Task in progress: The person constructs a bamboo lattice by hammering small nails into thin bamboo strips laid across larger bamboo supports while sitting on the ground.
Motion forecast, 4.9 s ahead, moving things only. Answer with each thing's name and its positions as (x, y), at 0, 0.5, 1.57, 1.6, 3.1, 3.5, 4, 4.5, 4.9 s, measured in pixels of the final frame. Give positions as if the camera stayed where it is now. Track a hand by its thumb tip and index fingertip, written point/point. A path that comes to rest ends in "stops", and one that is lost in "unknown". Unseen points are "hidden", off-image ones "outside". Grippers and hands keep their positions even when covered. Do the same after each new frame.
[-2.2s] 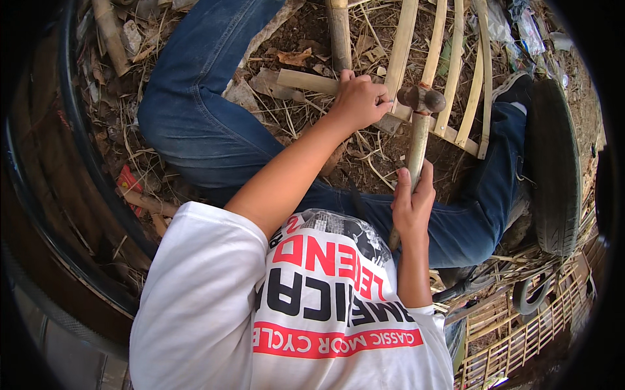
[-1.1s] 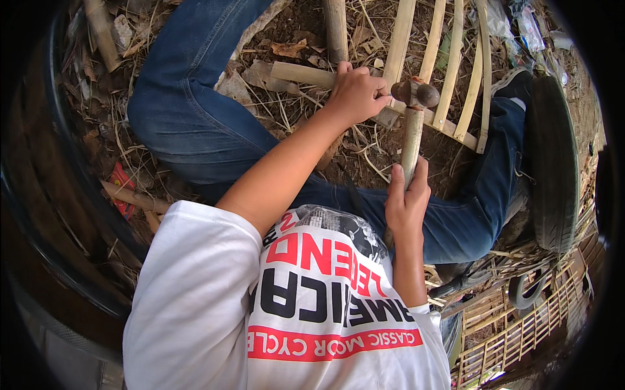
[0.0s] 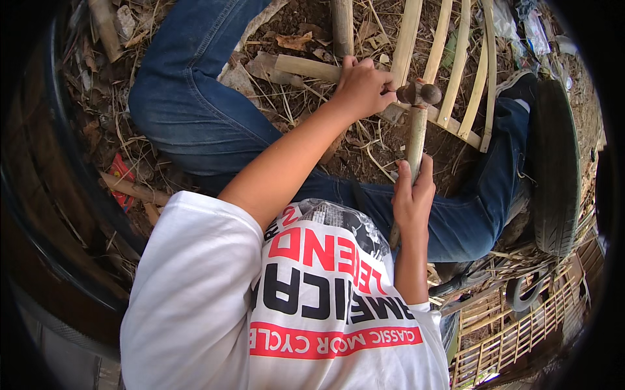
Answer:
ball-peen hammer with pale handle: (414, 147) (425, 157) (422, 154) (420, 154) (415, 145) (461, 164) (462, 171) stops
left hand: (391, 99)/(386, 92) (393, 104)/(401, 78) (382, 90)/(396, 83) (381, 90)/(396, 84) (383, 92)/(396, 83) (398, 85)/(397, 70) (371, 33)/(371, 27) (361, 50)/(362, 45) (367, 55)/(364, 47)
right hand: (404, 163)/(410, 156) (414, 168)/(415, 165) (412, 167)/(414, 166) (411, 167)/(413, 166) (406, 156)/(407, 154) (451, 172)/(445, 170) (454, 179)/(450, 172) stops

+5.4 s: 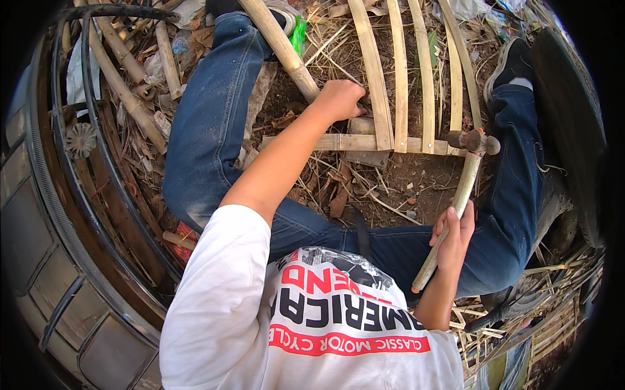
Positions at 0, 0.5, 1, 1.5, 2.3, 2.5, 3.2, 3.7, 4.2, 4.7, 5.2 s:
ball-peen hammer with pale handle: (463, 192) (462, 191) (460, 191) (458, 190) (450, 192) (447, 191) (439, 173) (412, 175) (416, 170) (427, 171) (417, 170)
small metal nail: hidden hidden hidden hidden hidden hidden (391, 197) (380, 201) (378, 191) (359, 138) (363, 139)
left hand: (361, 111)/(352, 101) (369, 112)/(356, 102) (369, 111)/(358, 104) (363, 109)/(356, 101) (368, 124)/(376, 118) (366, 123)/(372, 119) (382, 196)/(382, 189) (374, 206)/(374, 197) (374, 199)/(378, 190) (359, 142)/(355, 139) (362, 143)/(357, 139)

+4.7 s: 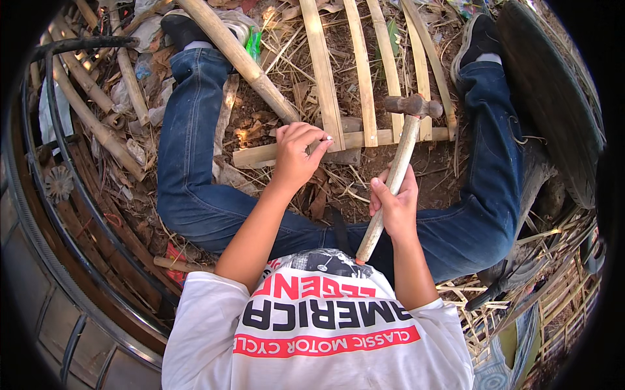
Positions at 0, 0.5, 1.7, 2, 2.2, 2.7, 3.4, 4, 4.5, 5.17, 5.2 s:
ball-peen hammer with pale handle: (400, 162) (390, 163) (377, 176) (368, 150) (357, 126) (354, 120) (379, 161) (370, 178) (369, 179) (376, 181) (377, 181)
small metal nail: (328, 138) (332, 139) (338, 141) (339, 140) (340, 140) (338, 141) (342, 140) (340, 141) (343, 140) stops
left hand: (329, 143)/(324, 140) (332, 142)/(327, 140) (337, 144)/(331, 144) (338, 144)/(331, 144) (339, 144)/(330, 144) (338, 144)/(329, 144) (343, 143)/(333, 145) (342, 144)/(333, 142) stops
right hand: (373, 179)/(387, 168) (365, 184)/(380, 172) (366, 198)/(376, 187) (351, 171)/(364, 160) (343, 143)/(357, 131) (342, 137)/(356, 123) (366, 180)/(376, 172) (364, 196)/(375, 186) (365, 197)/(376, 187) (370, 200)/(379, 192) (370, 201)/(379, 192)

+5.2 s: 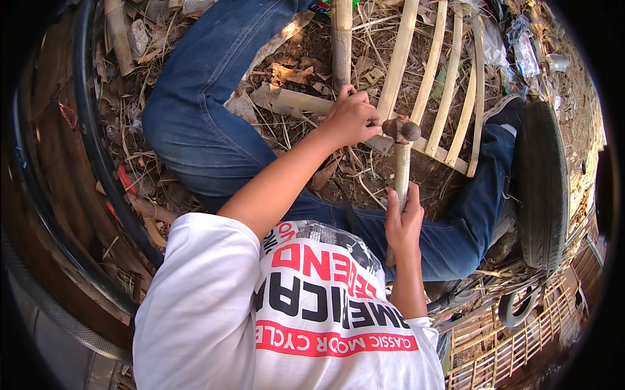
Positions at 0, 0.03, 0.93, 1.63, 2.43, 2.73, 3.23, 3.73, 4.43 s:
ball-peen hammer with pale handle: (401, 176) (403, 176) (401, 176) (406, 176) (408, 179) (400, 175) (414, 179) (412, 184) (410, 180)
right hand: (391, 191)/(397, 186) (391, 191)/(398, 186) (390, 188)/(400, 181) (395, 189)/(403, 184) (395, 193)/(401, 191) (391, 189)/(399, 186) (395, 191)/(403, 187) (402, 194)/(402, 198) (402, 188)/(400, 193)

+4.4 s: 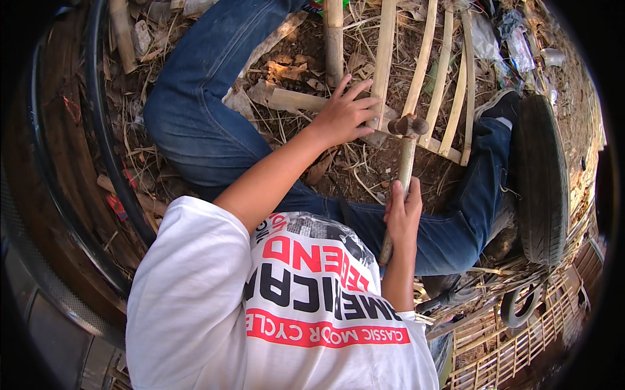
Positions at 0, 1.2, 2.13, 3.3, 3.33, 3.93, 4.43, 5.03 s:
left hand: (370, 131)/(376, 118) (377, 126)/(374, 108) (379, 125)/(375, 107) (381, 127)/(375, 115) (381, 128)/(375, 117) (381, 127)/(377, 113) (385, 128)/(382, 109) (387, 128)/(382, 110)
right hand: (397, 180)/(395, 186) (397, 182)/(395, 189) (393, 171)/(398, 172) stops

